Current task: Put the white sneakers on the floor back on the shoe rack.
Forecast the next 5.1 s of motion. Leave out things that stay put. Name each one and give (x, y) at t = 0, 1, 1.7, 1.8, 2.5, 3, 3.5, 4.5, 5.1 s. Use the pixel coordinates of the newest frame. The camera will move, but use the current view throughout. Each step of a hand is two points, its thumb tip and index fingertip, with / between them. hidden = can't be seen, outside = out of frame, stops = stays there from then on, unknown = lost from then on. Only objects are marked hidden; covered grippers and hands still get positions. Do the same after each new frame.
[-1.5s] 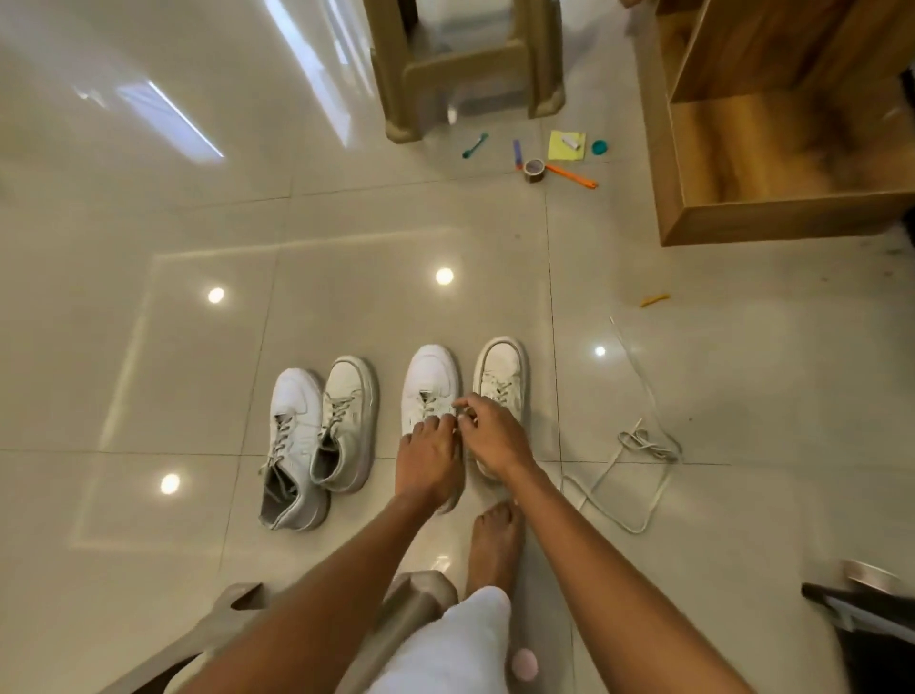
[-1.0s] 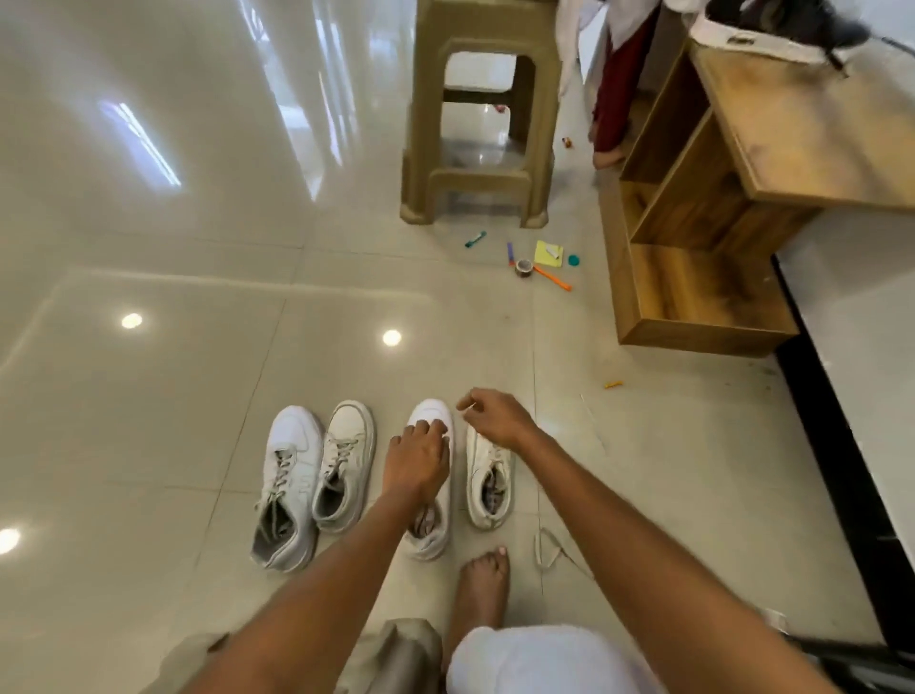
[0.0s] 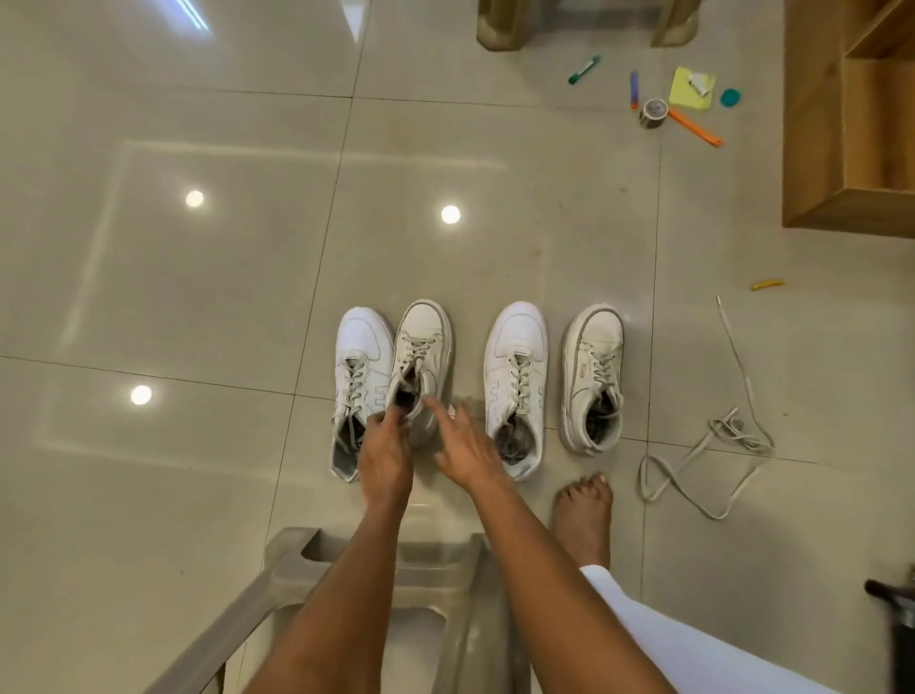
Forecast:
cream sneaker with pink heel: (420, 365) (671, 374) (681, 396) (698, 399) outside outside hidden hidden hidden
cream sneaker with pink heel: (593, 378) (593, 378) (610, 382) (626, 382) outside outside hidden hidden hidden
left hand: (403, 423)/(402, 414) (606, 453)/(587, 418) (608, 443)/(601, 441) (622, 450)/(612, 447) outside outside unknown
right hand: (445, 450)/(426, 393) (683, 450)/(684, 417) (682, 460)/(690, 425) (696, 463)/(708, 430) outside outside unknown

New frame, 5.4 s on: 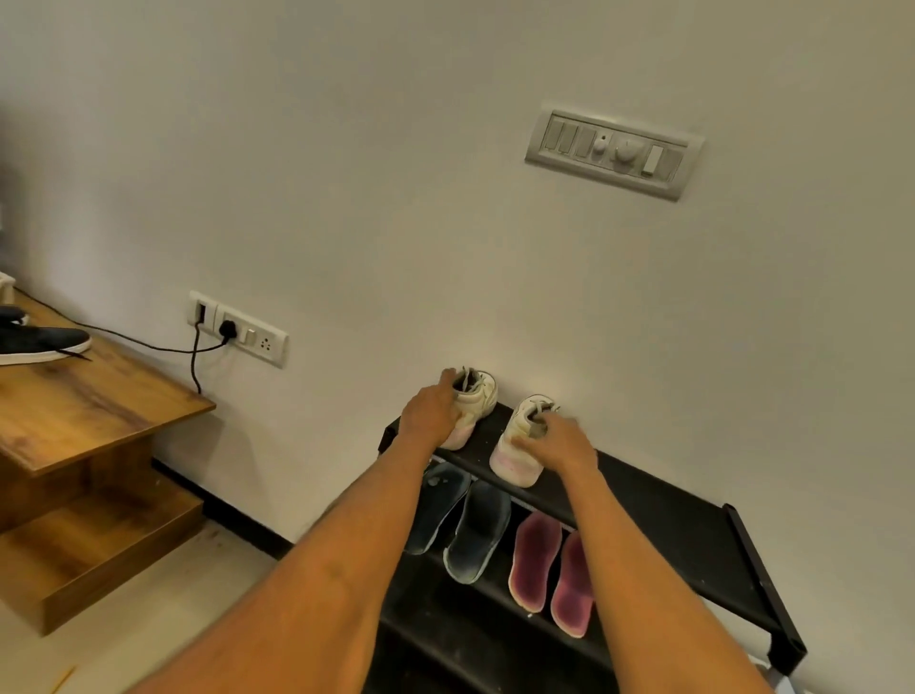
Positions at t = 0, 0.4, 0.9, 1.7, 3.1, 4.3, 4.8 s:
white sneaker: outside outside outside outside outside outside (220, 675)
left hand: (456, 401)/(454, 371) (375, 485)/(366, 475) (137, 676)/(135, 680) outside outside outside outside
right hand: (512, 436)/(536, 423) (381, 479)/(384, 482) (155, 670)/(154, 677) outside outside outside outside

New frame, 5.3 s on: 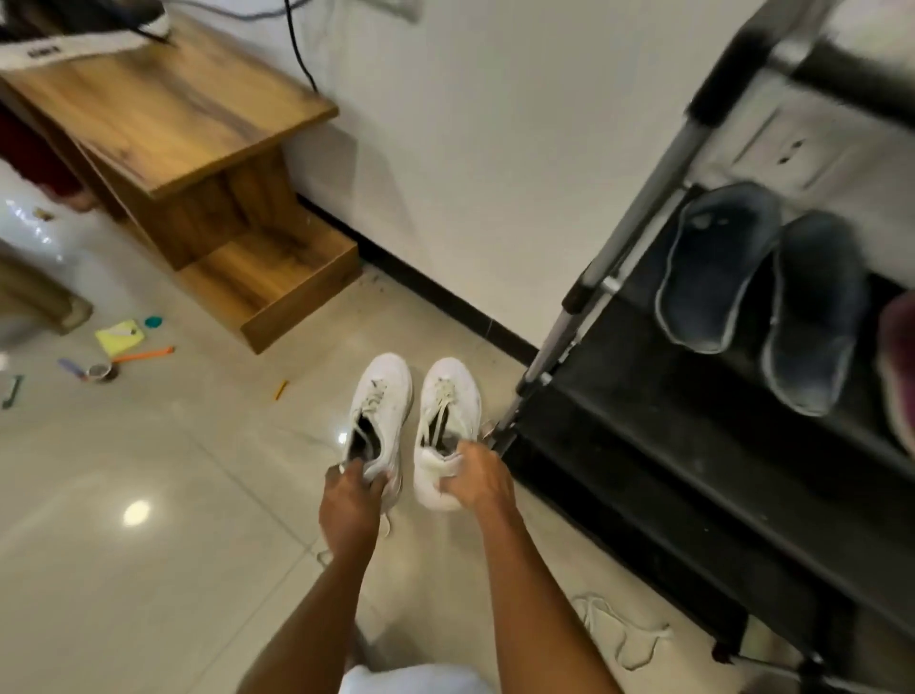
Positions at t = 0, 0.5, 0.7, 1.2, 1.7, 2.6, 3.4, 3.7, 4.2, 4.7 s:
white sneaker: (446, 429) outside hidden hidden hidden hidden hidden hidden hidden hidden
white sneaker: (379, 424) (347, 496) (387, 639) hidden hidden hidden hidden hidden hidden hidden
left hand: (383, 476)/(366, 470) (364, 560)/(338, 520) outside/(352, 617) unknown
right hand: (439, 481)/(454, 454) (488, 648)/(508, 545) outside unknown

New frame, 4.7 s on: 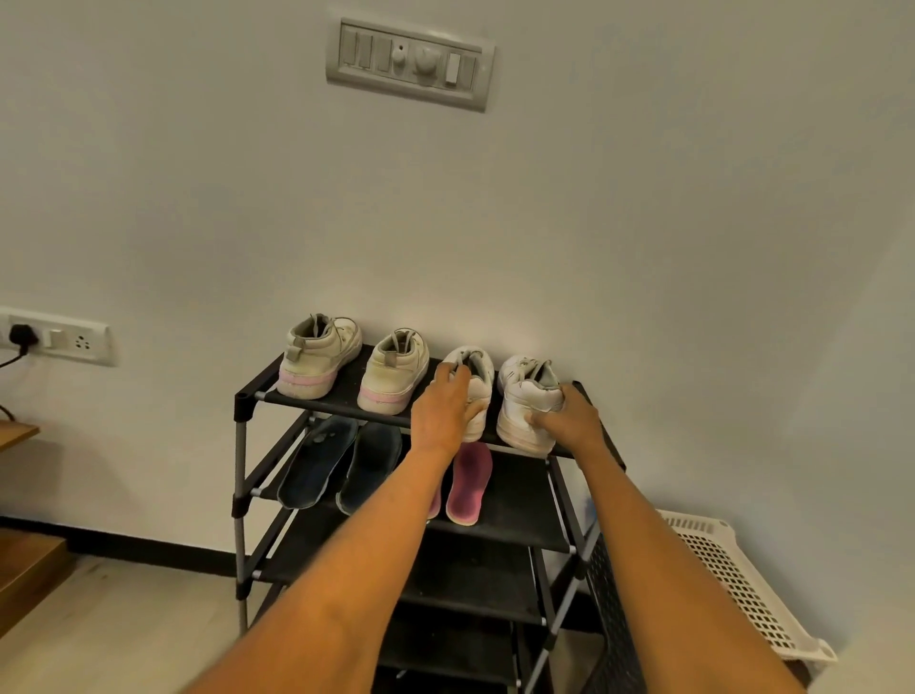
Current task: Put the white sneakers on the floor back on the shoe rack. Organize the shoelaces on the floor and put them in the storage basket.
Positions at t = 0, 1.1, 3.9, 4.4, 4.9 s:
white shoelace: hidden outside outside outside (444, 625)
left hand: (483, 396)/(461, 368) outside (450, 479)/(456, 556) (394, 439)/(429, 429) (423, 445)/(461, 446)
right hand: (528, 417)/(547, 394) outside unknown

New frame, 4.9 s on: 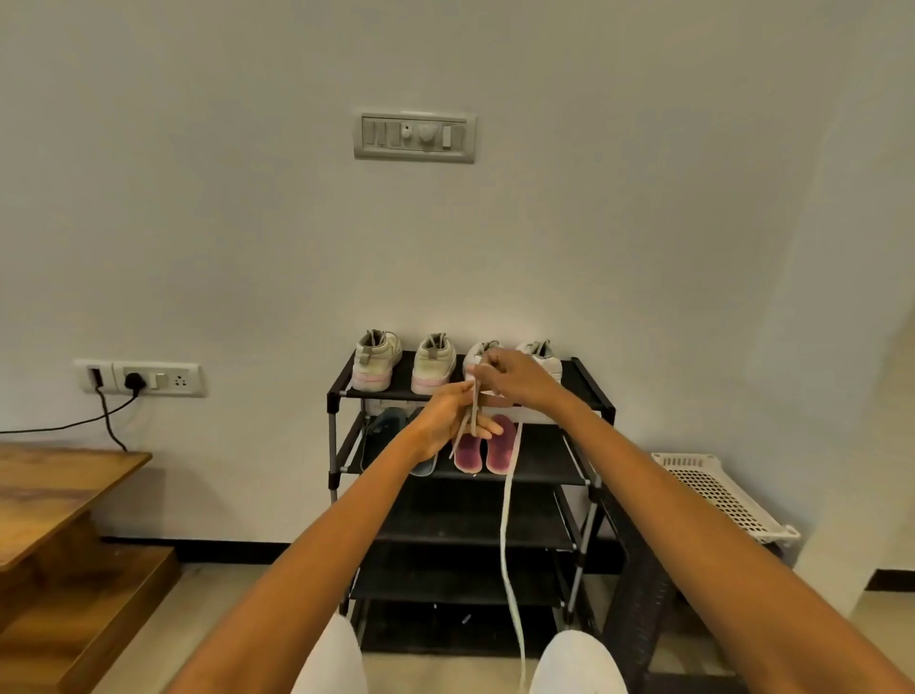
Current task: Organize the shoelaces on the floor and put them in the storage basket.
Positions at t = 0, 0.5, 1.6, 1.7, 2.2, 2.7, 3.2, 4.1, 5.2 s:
white shoelace: (506, 479) (487, 404) (489, 399) (485, 394) (496, 404) (482, 401) (502, 437) (525, 478) (724, 505)
left hand: (476, 391)/(499, 390) (479, 368)/(498, 363) (481, 366)/(495, 358) (485, 371)/(498, 364) (494, 375)/(526, 390) (460, 368)/(492, 380) (510, 402)/(522, 429) (502, 426)/(522, 458) (716, 475)/(729, 489)
right hand: (472, 364)/(485, 381) (498, 413)/(496, 424) (486, 420)/(494, 435) (485, 411)/(492, 429) (504, 362)/(523, 377) (497, 424)/(503, 439) (507, 423)/(515, 415) (523, 452)/(516, 443) (726, 497)/(724, 494)

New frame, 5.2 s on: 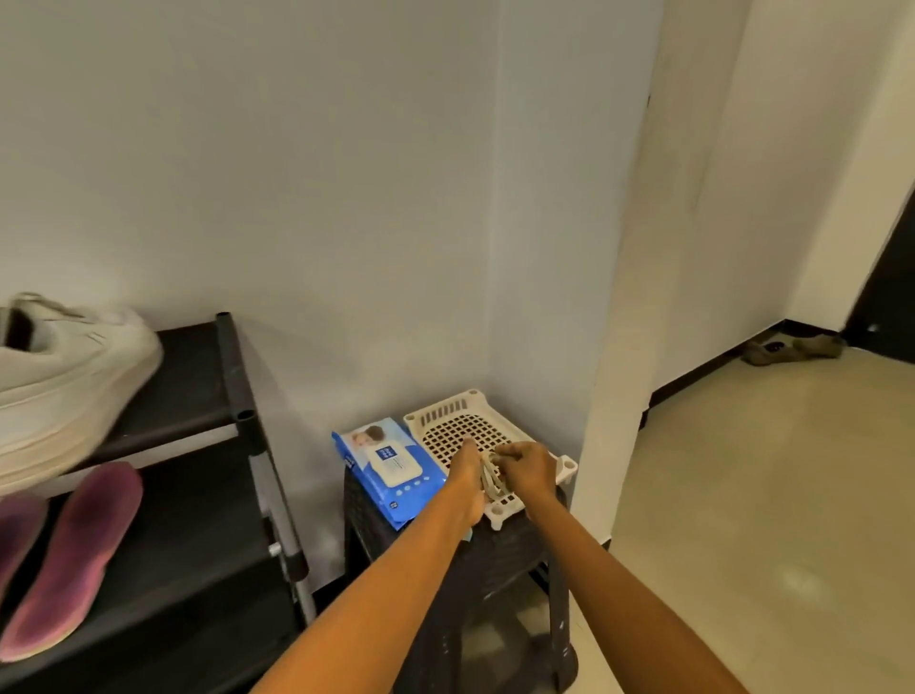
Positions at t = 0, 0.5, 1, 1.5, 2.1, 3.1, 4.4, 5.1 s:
left hand: (474, 440)/(494, 453) (462, 441)/(480, 460) (349, 508)/(396, 526) outside outside outside unknown
right hand: (494, 460)/(492, 454) (486, 470)/(484, 481) (381, 513)/(371, 526) outside unknown

